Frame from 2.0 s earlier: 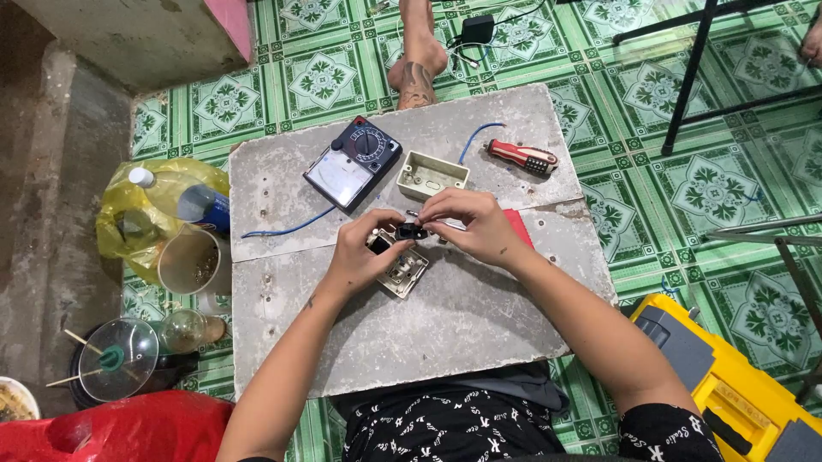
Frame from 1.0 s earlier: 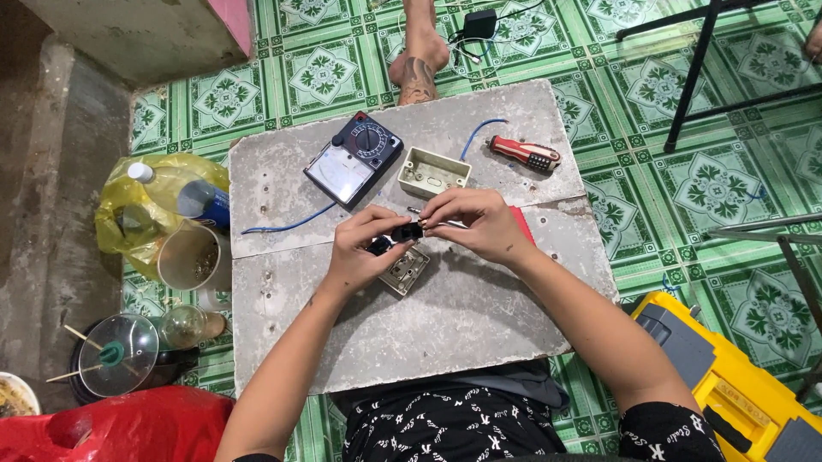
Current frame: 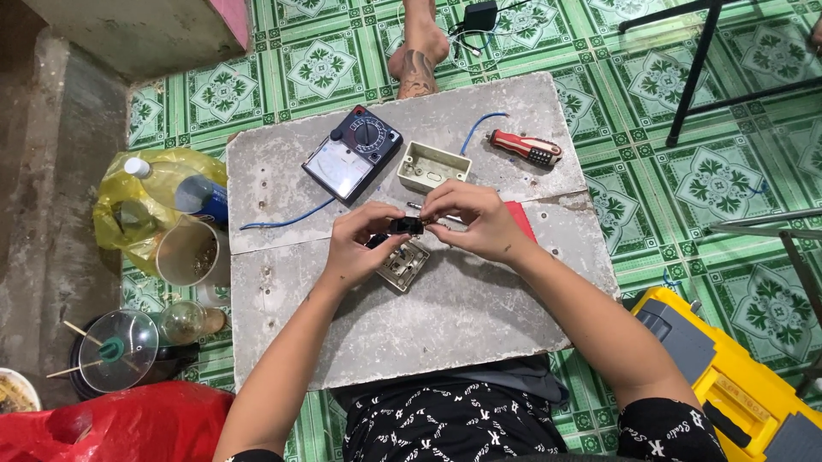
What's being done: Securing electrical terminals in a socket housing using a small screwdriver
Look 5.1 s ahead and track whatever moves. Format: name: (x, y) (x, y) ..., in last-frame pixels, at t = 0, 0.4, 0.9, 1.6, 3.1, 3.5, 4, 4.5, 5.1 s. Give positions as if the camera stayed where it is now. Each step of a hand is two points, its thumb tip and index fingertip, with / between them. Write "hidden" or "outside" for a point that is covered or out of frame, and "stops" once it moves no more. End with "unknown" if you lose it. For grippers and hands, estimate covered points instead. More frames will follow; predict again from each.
black socket module: (406, 226) (406, 224) (405, 223) (407, 226) (410, 231) (401, 224) (375, 212) (374, 214) (398, 225)
left hand: (406, 233)/(402, 213) (409, 235)/(398, 225) (414, 238)/(394, 227) (413, 237)/(404, 222) (423, 241)/(406, 248) (422, 236)/(400, 219) (401, 226)/(372, 214) (403, 229)/(376, 213) (411, 236)/(406, 203)
right hand: (428, 224)/(423, 213) (428, 225)/(425, 213) (429, 223)/(420, 214) (414, 233)/(421, 228) (416, 222)/(417, 225) (438, 228)/(432, 227) unknown

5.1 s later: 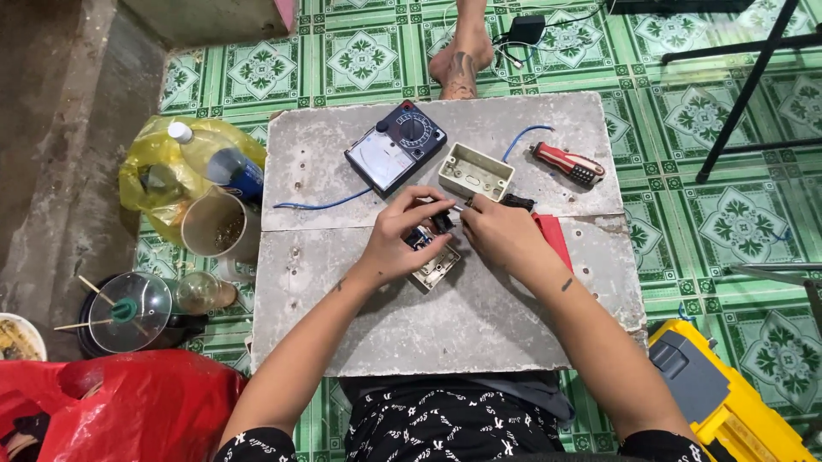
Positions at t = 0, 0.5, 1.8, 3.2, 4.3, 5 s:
black socket module: (442, 221) (417, 227) (439, 213) (443, 227) (419, 199) (421, 201)
left hand: (451, 234)/(453, 200) (442, 216)/(451, 198) (443, 226)/(444, 186) (448, 234)/(451, 219) (426, 211)/(426, 190) (428, 212)/(431, 192)
right hand: (468, 230)/(474, 222) (463, 217)/(456, 211) (463, 213)/(460, 205) (465, 225)/(462, 223) (463, 229)/(461, 223) (459, 242)/(452, 232)

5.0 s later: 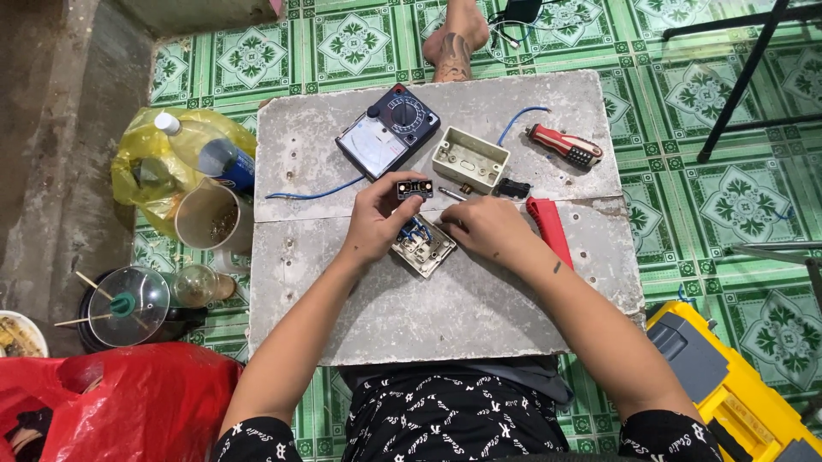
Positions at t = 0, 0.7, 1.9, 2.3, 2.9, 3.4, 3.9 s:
right hand: (454, 230)/(448, 219) (454, 220)/(452, 216) (449, 221)/(446, 214) (448, 221)/(447, 214) (459, 214)/(457, 206) (456, 219)/(463, 211) (463, 212)/(469, 203)

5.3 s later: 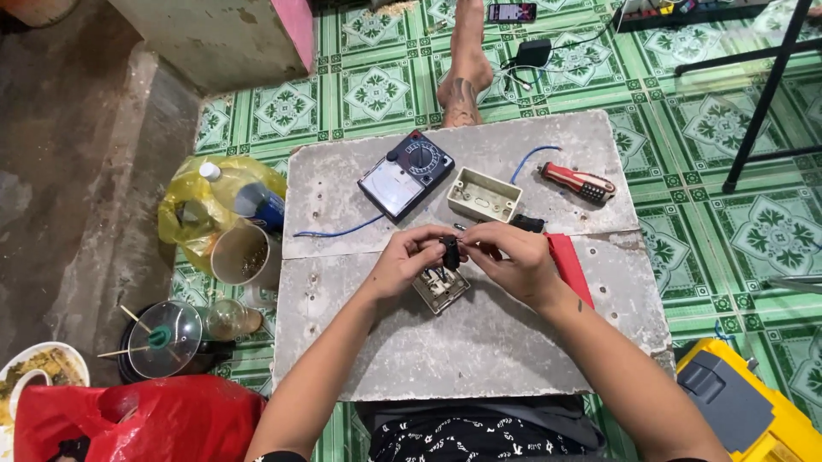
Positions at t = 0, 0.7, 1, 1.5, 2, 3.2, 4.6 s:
black socket module: (451, 252) (452, 257) (451, 257) (446, 253) (422, 240) (426, 243) (459, 266)
thin metal screwdriver: (460, 227) (460, 227) (460, 227) (460, 227) (460, 227) (488, 234) (539, 232)
white socket faceplate with blue wires: (439, 284) (439, 284) (439, 284) (439, 284) (429, 277) (392, 252) (392, 252)
left hand: (443, 242)/(457, 228) (445, 249)/(459, 236) (444, 249)/(458, 235) (442, 240)/(458, 230) (408, 226)/(425, 215) (415, 231)/(431, 220) (452, 254)/(468, 247)
right hand: (466, 236)/(464, 243) (466, 246)/(464, 251) (466, 246)/(461, 251) (472, 249)/(467, 250) (466, 315)/(460, 310) (502, 246)/(510, 242) (520, 239)/(509, 233)

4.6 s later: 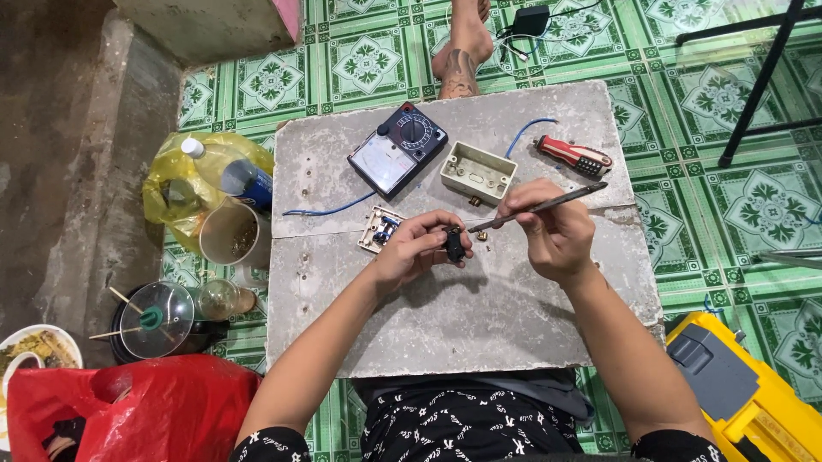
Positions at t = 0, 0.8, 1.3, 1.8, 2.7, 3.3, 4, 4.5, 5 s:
thin metal screwdriver: (537, 207) (521, 217) (519, 218) (518, 223) (513, 213) (518, 204) (514, 201) (513, 211) (514, 200)
right hand: (516, 214)/(505, 208) (502, 222)/(496, 219) (496, 222)/(494, 219) (488, 228)/(492, 225) (501, 220)/(491, 215) (500, 208)/(485, 209) (491, 206)/(479, 199) (479, 220)/(496, 214) (493, 208)/(491, 188)

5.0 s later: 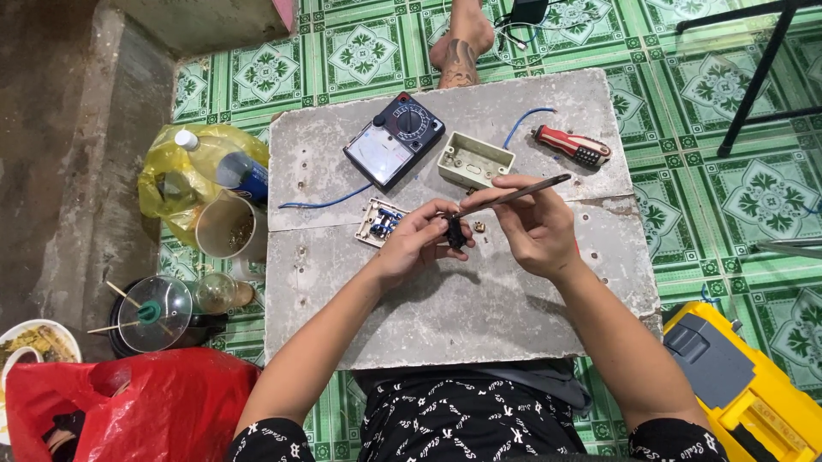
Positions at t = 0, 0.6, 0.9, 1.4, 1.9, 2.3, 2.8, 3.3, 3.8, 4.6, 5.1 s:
black socket module: (455, 232) (458, 235) (459, 236) (461, 238) (462, 237) (427, 209) (403, 207) (411, 204) (420, 201) (440, 220) (440, 218)
thin metal screwdriver: (514, 195) (520, 203) (524, 210) (516, 214) (525, 205) (496, 190) (449, 243) (455, 227) (481, 216) (473, 234) (470, 235)
left hand: (444, 219)/(458, 209) (449, 223)/(461, 213) (451, 225)/(464, 214) (451, 227)/(465, 216) (452, 227)/(465, 216) (413, 201)/(426, 183) (396, 205)/(399, 186) (413, 219)/(408, 182) (425, 218)/(411, 182) (441, 231)/(429, 198) (446, 231)/(434, 198)
right hand: (493, 203)/(491, 183) (488, 215)/(490, 191) (502, 221)/(490, 193) (484, 222)/(489, 211) (501, 208)/(506, 204) (494, 201)/(487, 198) (463, 251)/(467, 245) (473, 242)/(477, 228) (478, 225)/(476, 210) (467, 231)/(461, 231) (464, 231)/(456, 229)

